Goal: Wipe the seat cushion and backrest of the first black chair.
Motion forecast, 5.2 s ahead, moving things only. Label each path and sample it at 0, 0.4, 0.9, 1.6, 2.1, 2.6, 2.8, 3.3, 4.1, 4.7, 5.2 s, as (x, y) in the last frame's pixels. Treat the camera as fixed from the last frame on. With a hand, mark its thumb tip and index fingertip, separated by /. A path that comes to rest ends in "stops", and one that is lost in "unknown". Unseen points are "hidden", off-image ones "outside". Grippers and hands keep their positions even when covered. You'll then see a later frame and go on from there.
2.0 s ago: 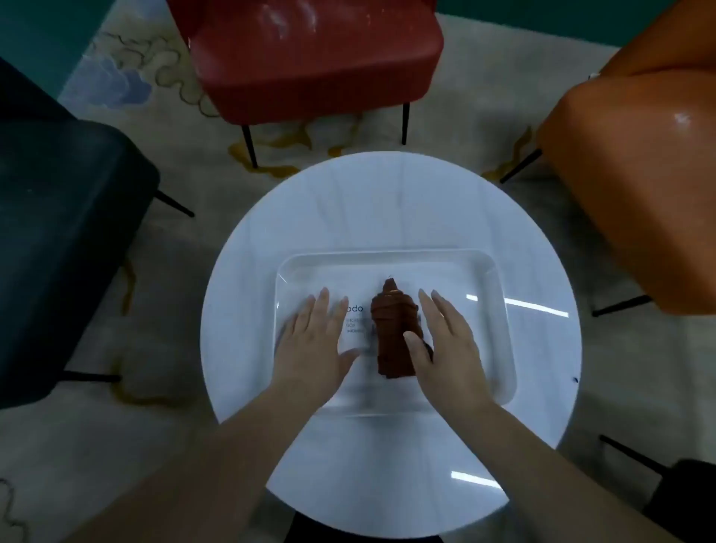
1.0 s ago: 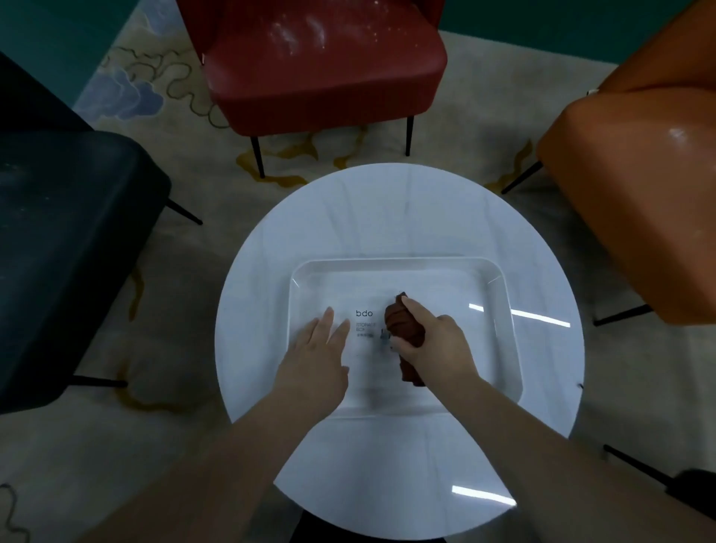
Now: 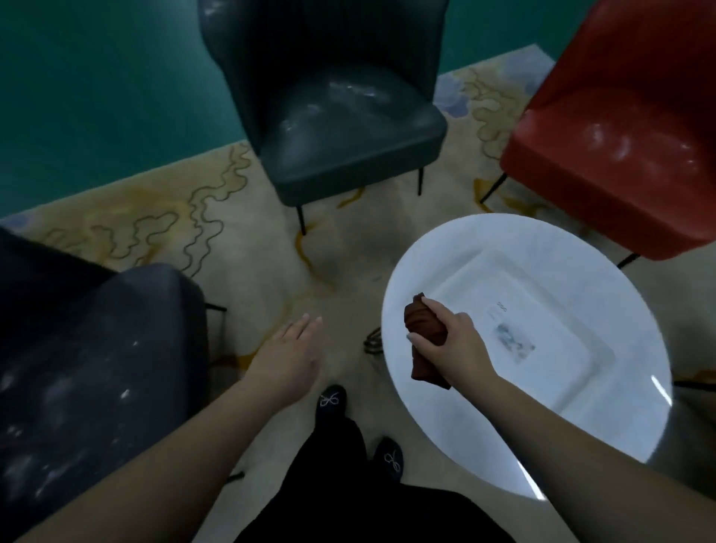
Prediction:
brown rolled rag: (427, 339) (298, 329) (145, 335) (39, 353) outside (49, 434) (52, 455) (67, 458) (68, 466) (95, 464) (120, 455)
left hand: (320, 353)/(317, 308) (200, 389)/(181, 347) (63, 453)/(22, 432) (25, 506)/outside (17, 540)/outside (73, 501)/(47, 536) (82, 503)/(63, 534) (100, 501)/(74, 531) (103, 500)/(78, 527) (124, 493)/(99, 519) (143, 486)/(115, 517)
right hand: (409, 332)/(422, 295) (275, 327)/(279, 287) (108, 344)/(105, 308) outside outside (24, 453)/(8, 449) (45, 467)/(16, 472) (69, 467)/(39, 479) (71, 471)/(40, 487) (106, 467)/(75, 489) (133, 454)/(104, 478)

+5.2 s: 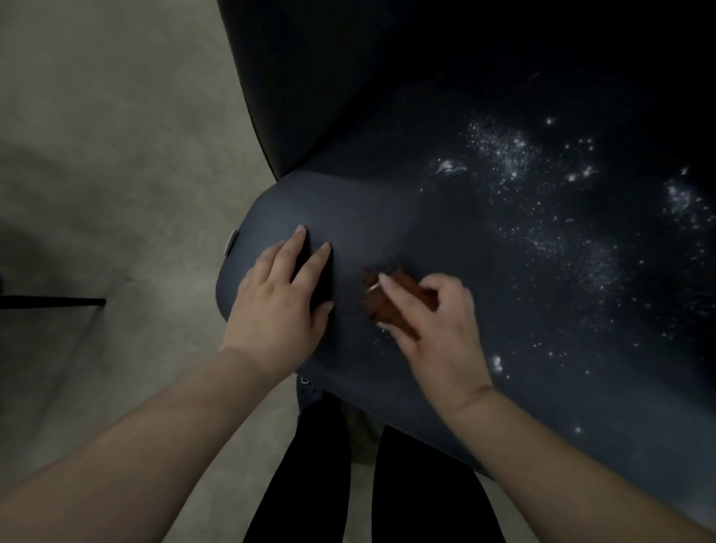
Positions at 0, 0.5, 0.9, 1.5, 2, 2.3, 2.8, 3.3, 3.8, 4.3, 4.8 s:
brown rolled rag: (401, 303) (433, 319) (421, 321) (470, 353) (503, 365) (571, 392) (592, 410) (490, 367) (597, 417) (659, 431) (674, 424)
left hand: (326, 306)/(318, 246) (336, 327)/(320, 258) (327, 335)/(321, 275) (331, 339)/(329, 272) (414, 351)/(414, 276) (435, 362)/(441, 284) (462, 352)/(473, 276) (434, 338)/(449, 279) (484, 366)/(487, 294) (491, 358)/(486, 288) (504, 355)/(495, 272)
right hand: (383, 323)/(383, 274) (413, 331)/(423, 284) (401, 333)/(416, 287) (443, 354)/(478, 315) (478, 360)/(517, 326) (551, 381)/(600, 361) (568, 398)/(621, 380) (460, 369)/(499, 332) (574, 411)/(617, 382) (639, 418)/(694, 402) (660, 414)/outside

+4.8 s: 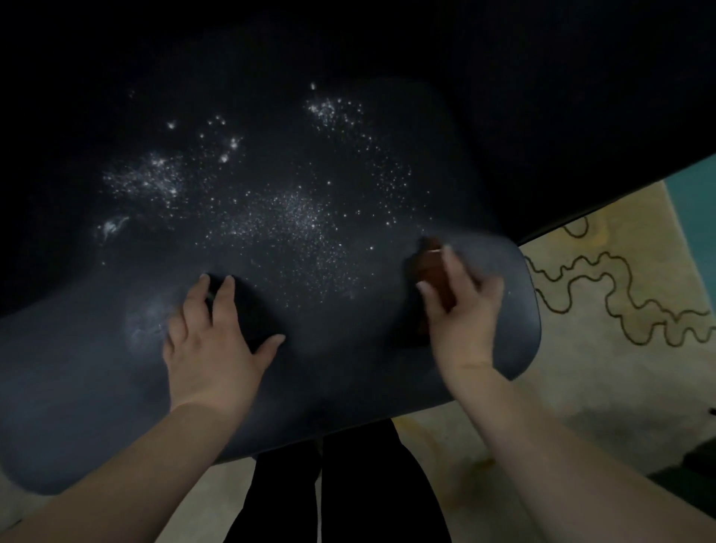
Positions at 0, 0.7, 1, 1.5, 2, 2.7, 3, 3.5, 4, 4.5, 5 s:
brown rolled rag: (439, 283) (431, 236) (445, 197) (372, 211) (341, 243) (317, 273) (310, 250) (266, 276) (299, 266) (321, 202) (288, 189)
left hand: (282, 335)/(221, 279) (275, 333)/(219, 277) (275, 332)/(219, 276) (274, 331)/(219, 274) (248, 334)/(195, 278) (206, 354)/(152, 299) (194, 358)/(134, 305) (198, 347)/(136, 296) (215, 327)/(155, 271) (221, 325)/(167, 268) (215, 336)/(166, 278)
right hand: (426, 283)/(451, 243) (417, 234)/(446, 199) (434, 186)/(464, 160) (356, 217)/(367, 173) (326, 248)/(338, 204) (301, 280)/(313, 232) (296, 257)/(312, 211) (252, 287)/(251, 237) (288, 273)/(288, 225) (310, 203)/(320, 157) (276, 196)/(284, 149)

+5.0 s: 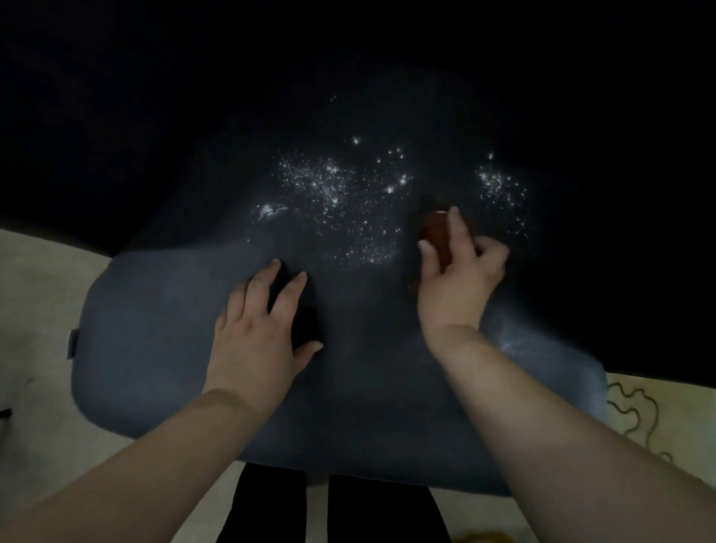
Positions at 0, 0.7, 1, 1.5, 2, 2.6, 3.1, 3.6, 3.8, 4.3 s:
brown rolled rag: (437, 243) (388, 234) (326, 231) (283, 205) (292, 185) (223, 192) (230, 175) (295, 173) (311, 176) (357, 206)
left hand: (315, 348)/(295, 277) (275, 335)/(237, 272) (259, 329)/(215, 266) (238, 303)/(186, 243) (240, 285)/(186, 226) (244, 269)/(192, 211) (250, 268)/(199, 214) (265, 258)/(212, 198) (266, 262)/(215, 207) (291, 246)/(248, 185)
right hand: (423, 244)/(453, 207) (371, 237)/(394, 196) (315, 236)/(321, 190) (270, 214)/(269, 167) (278, 196)/(283, 150) (214, 203)/(200, 162) (218, 184)/(209, 146) (285, 184)/(283, 139) (297, 187)/(304, 142) (345, 216)/(346, 169)

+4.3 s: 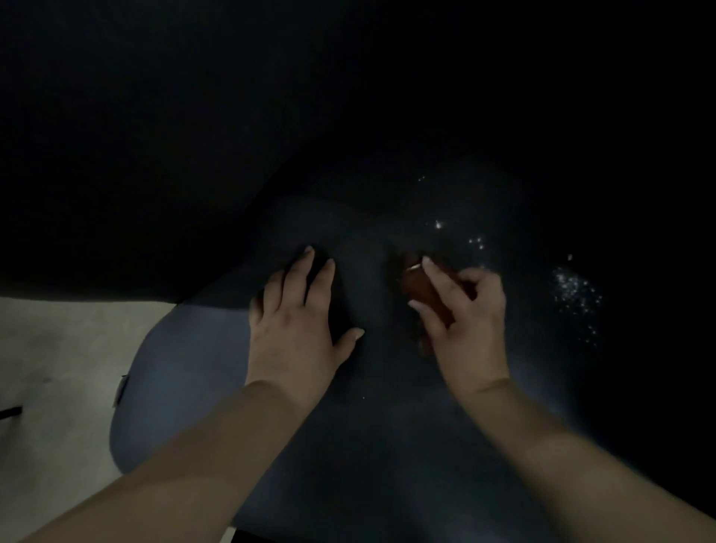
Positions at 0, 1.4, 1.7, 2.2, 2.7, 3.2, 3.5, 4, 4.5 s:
brown rolled rag: (432, 294) (474, 225) (456, 242) (471, 182) (448, 191) (415, 276) (398, 380) (468, 326) (471, 313)
left hand: (359, 327)/(325, 257) (371, 325)/(336, 256) (367, 327)/(336, 257) (368, 325)/(336, 254) (367, 326)/(335, 253) (313, 334)/(303, 281) (308, 341)/(299, 286) (356, 353)/(344, 293) (392, 350)/(374, 280)
right hand: (416, 301)/(427, 257) (458, 223)/(487, 191) (444, 243)/(458, 204) (455, 175)/(474, 148) (437, 187)/(454, 149) (397, 288)/(409, 242) (390, 402)/(382, 354) (450, 332)/(466, 292) (453, 328)/(460, 288)

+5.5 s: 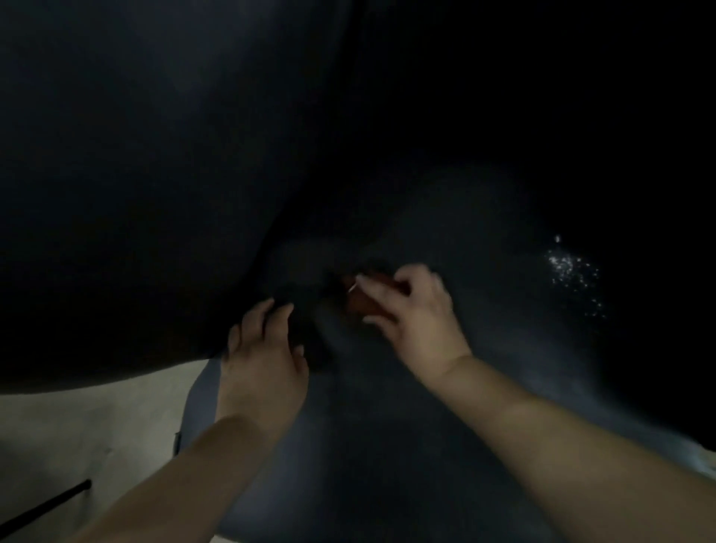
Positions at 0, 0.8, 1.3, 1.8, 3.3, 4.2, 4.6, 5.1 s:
brown rolled rag: (377, 298) (510, 309) (650, 360) (640, 310) (606, 288) (578, 256) (564, 208) (499, 159)
left hand: (296, 351)/(285, 308) (431, 305)/(431, 256) (474, 306)/(476, 261) (488, 308)/(486, 261) (480, 289)/(482, 247) (442, 280)/(441, 240) (427, 268)/(423, 229) (395, 259)/(391, 220)
right hand: (369, 316)/(361, 276) (493, 319)/(511, 282) (647, 347)/(686, 339) (630, 301)/(662, 287) (597, 282)/(625, 272) (567, 249)/(605, 226) (555, 207)/(582, 178) (486, 165)/(513, 134)

